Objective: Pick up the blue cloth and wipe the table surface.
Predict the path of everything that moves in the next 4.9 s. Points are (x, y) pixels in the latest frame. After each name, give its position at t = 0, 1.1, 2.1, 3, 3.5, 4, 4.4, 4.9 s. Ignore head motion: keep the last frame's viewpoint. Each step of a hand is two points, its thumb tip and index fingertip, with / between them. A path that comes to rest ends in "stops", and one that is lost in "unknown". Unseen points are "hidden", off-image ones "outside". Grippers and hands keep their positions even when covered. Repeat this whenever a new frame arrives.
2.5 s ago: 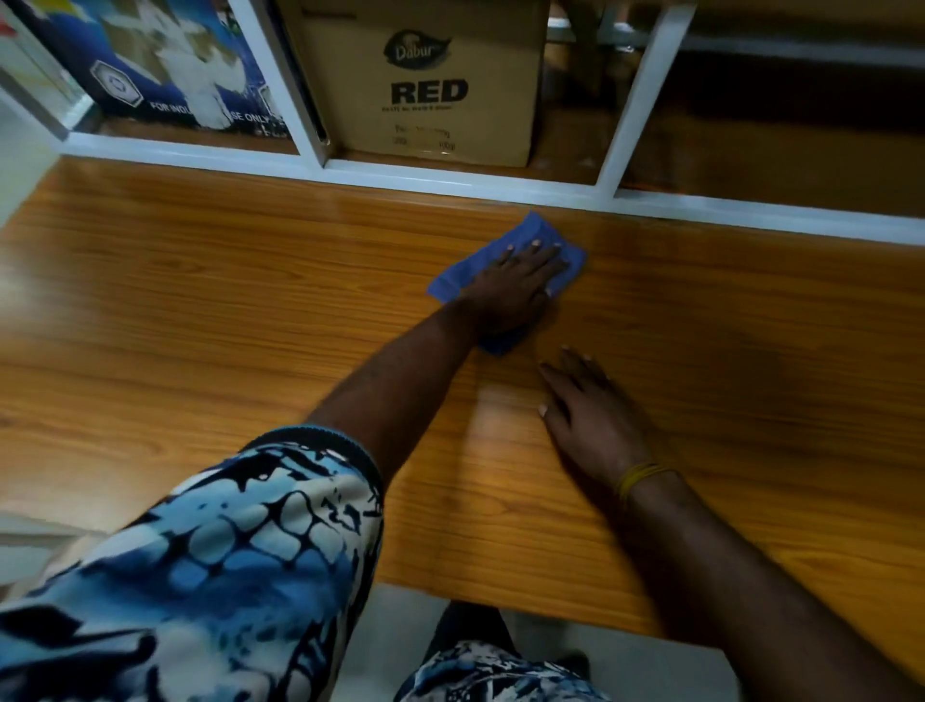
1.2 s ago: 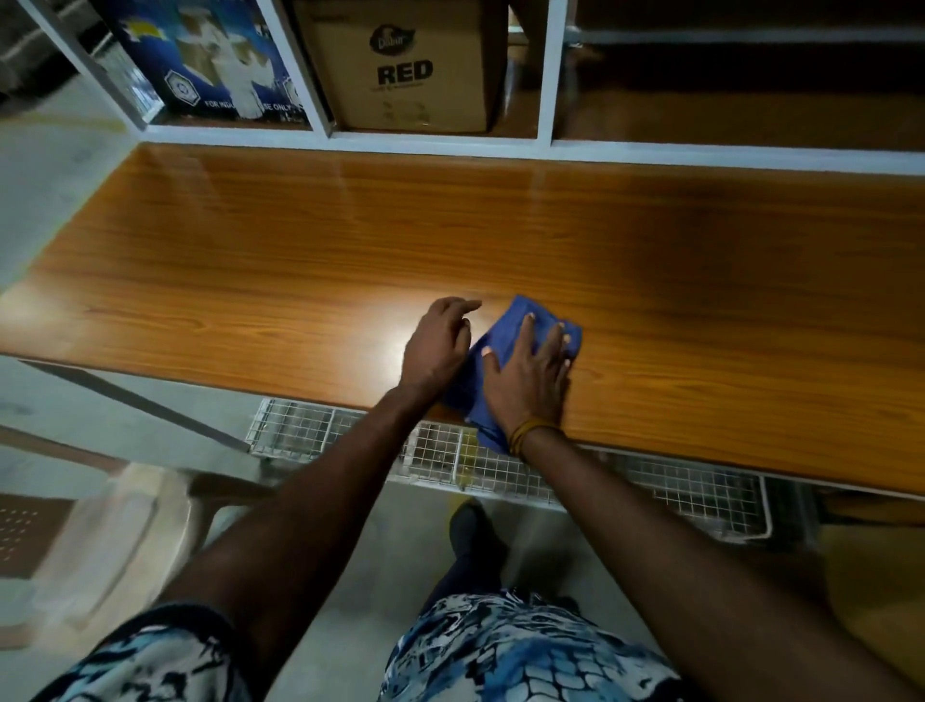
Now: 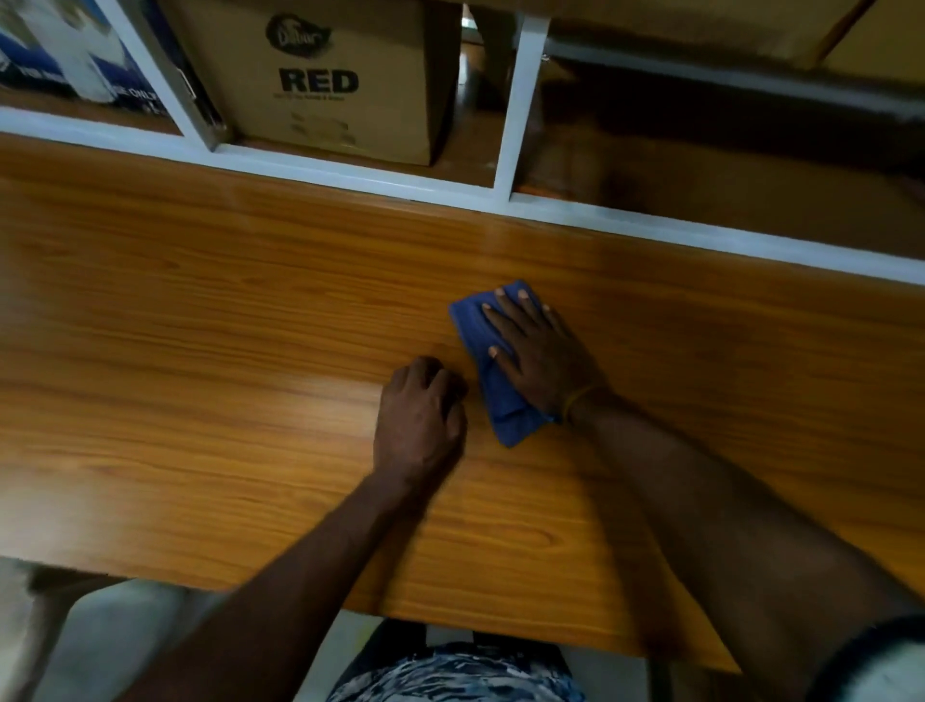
blue cloth: (504, 362) (576, 439) (653, 456) (659, 302) (730, 453) (790, 592) (796, 504) (762, 349)
left hand: (453, 406)/(456, 389) (501, 473)/(499, 452) (570, 458)/(552, 430) (652, 437)/(634, 408) (662, 517)/(658, 498) (671, 568)/(674, 549) (717, 516)/(716, 494) (744, 442)/(735, 417)
right hand: (494, 349)/(491, 304) (561, 426)/(588, 385) (642, 453)/(624, 402) (649, 295)/(650, 254) (719, 442)/(744, 405) (779, 590)/(770, 524) (791, 509)/(760, 451) (753, 353)/(734, 308)

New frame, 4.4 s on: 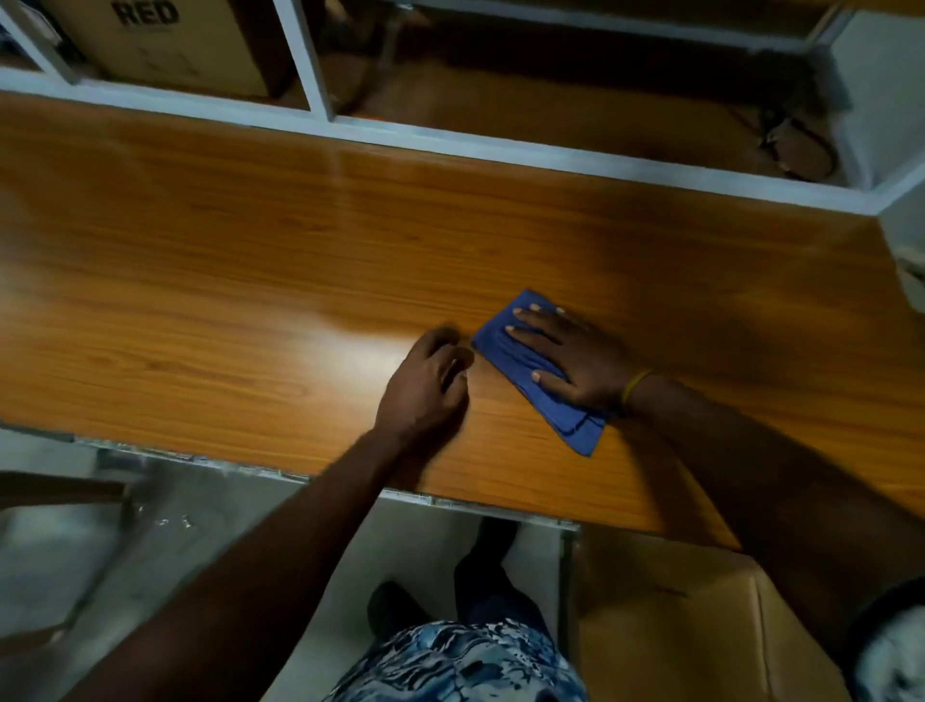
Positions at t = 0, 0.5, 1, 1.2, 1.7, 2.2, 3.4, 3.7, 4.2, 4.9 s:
blue cloth: (541, 369) (552, 247) (563, 222) (579, 257) (590, 415) (642, 453) (681, 250) (690, 314) (697, 439) (773, 424)
left hand: (458, 374)/(466, 358) (504, 318)/(504, 300) (506, 315)/(500, 303) (501, 321)/(497, 300) (501, 385)/(506, 371) (534, 405)/(545, 394) (610, 329)/(610, 306) (595, 348)/(596, 324) (610, 414)/(614, 392) (690, 399)/(686, 381)
right hand: (532, 371)/(515, 324) (540, 249)/(527, 210) (550, 213)/(559, 178) (565, 245)/(590, 218) (580, 395)/(625, 371) (629, 446)/(633, 392) (667, 240)/(688, 211) (684, 297)/(724, 277) (691, 418)/(743, 403) (763, 415)/(770, 367)

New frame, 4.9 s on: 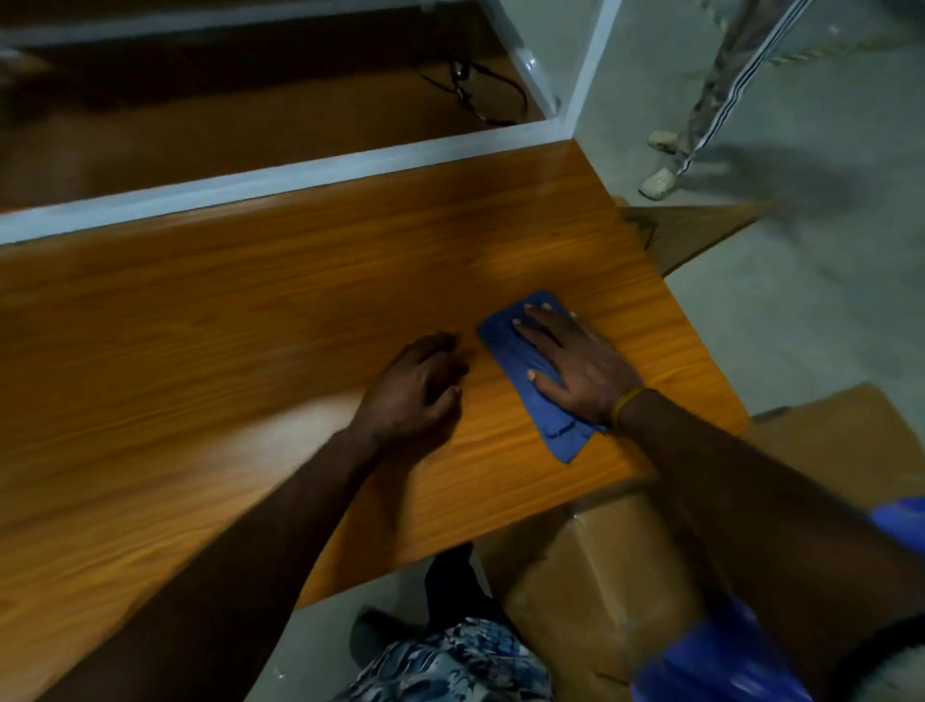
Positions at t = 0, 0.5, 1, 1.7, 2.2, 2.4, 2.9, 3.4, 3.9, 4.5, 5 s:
blue cloth: (542, 373) (504, 242) (520, 214) (612, 412) (656, 390) (638, 336) (575, 219) (499, 201) (417, 286) (303, 440) (129, 567)
left hand: (456, 389)/(458, 367) (470, 314)/(468, 295) (471, 314)/(469, 299) (482, 382)/(485, 357) (509, 370)/(508, 345) (505, 355)/(511, 330) (501, 313)/(498, 299) (483, 323)/(480, 298) (378, 393)/(376, 365) (205, 531)/(202, 501) outside
right hand: (530, 370)/(522, 321) (493, 241)/(481, 202) (507, 207)/(531, 177) (608, 395)/(655, 388) (656, 369)/(706, 364) (636, 315)/(683, 304) (565, 203)/(601, 186) (485, 191)/(500, 157) (398, 282)/(396, 241) (276, 439)/(283, 382) (90, 570)/(94, 497)

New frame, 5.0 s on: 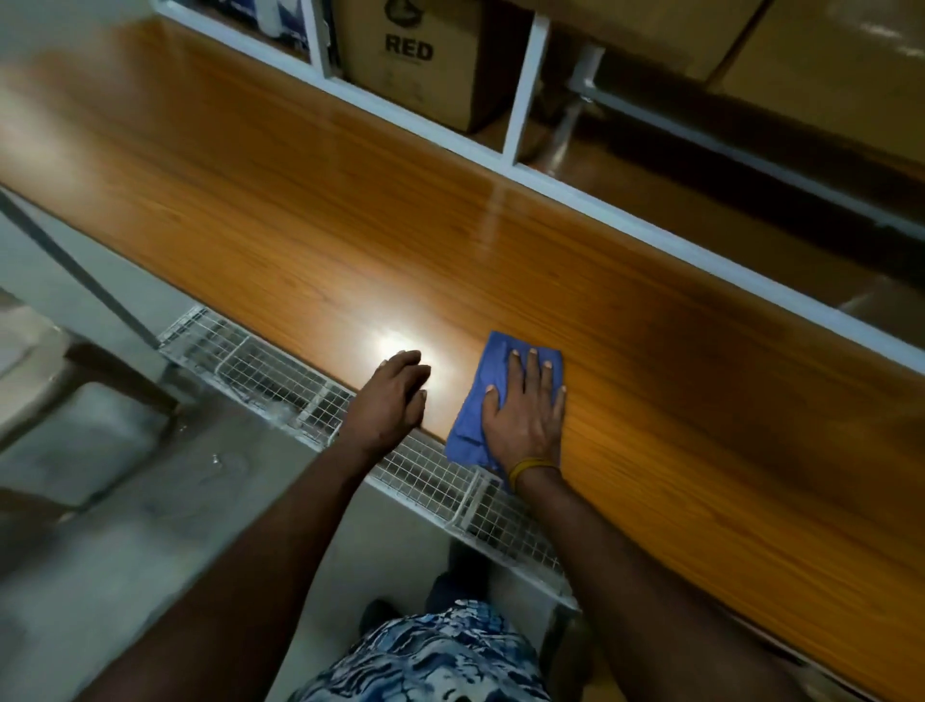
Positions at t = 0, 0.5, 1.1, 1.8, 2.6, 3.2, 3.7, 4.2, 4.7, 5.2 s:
blue cloth: (503, 405) (414, 325) (293, 229) (169, 241) outside outside outside outside outside outside
left hand: (419, 394)/(422, 373) (348, 332)/(347, 311) (257, 264)/(251, 257) (185, 282)/(161, 265) outside outside outside outside outside outside
right hand: (493, 389)/(521, 354) (410, 322)/(432, 288) (290, 236)/(302, 208) (199, 221)/(195, 197) outside outside outside outside outside outside

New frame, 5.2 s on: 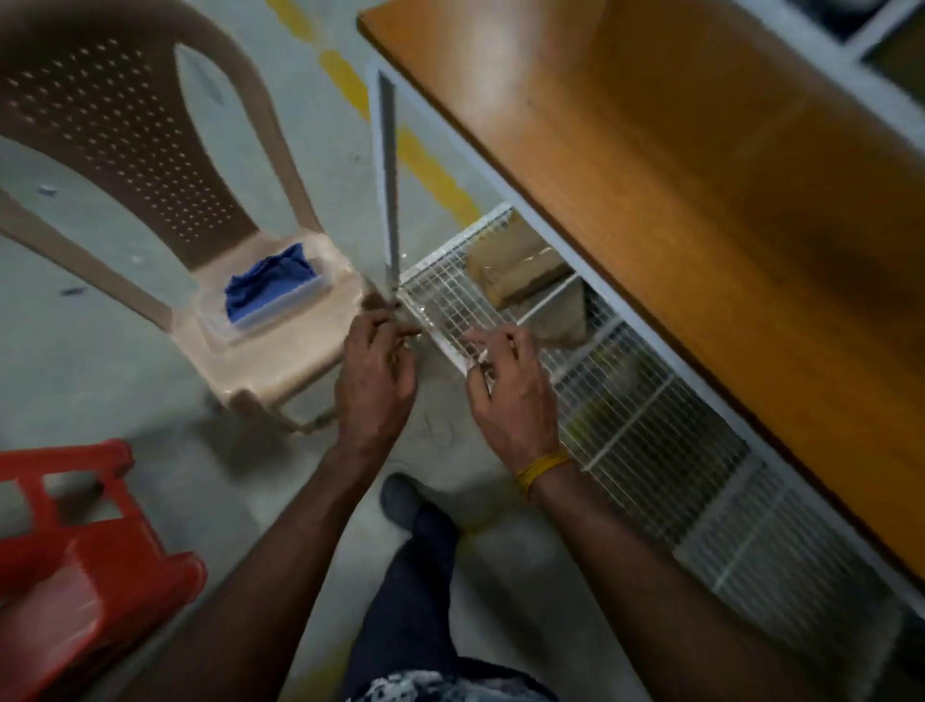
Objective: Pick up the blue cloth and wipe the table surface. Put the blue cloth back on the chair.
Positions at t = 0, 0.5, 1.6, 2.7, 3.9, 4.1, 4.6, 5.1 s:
left hand: (406, 348)/(418, 329) outside unknown
right hand: (476, 362)/(469, 339) outside unknown

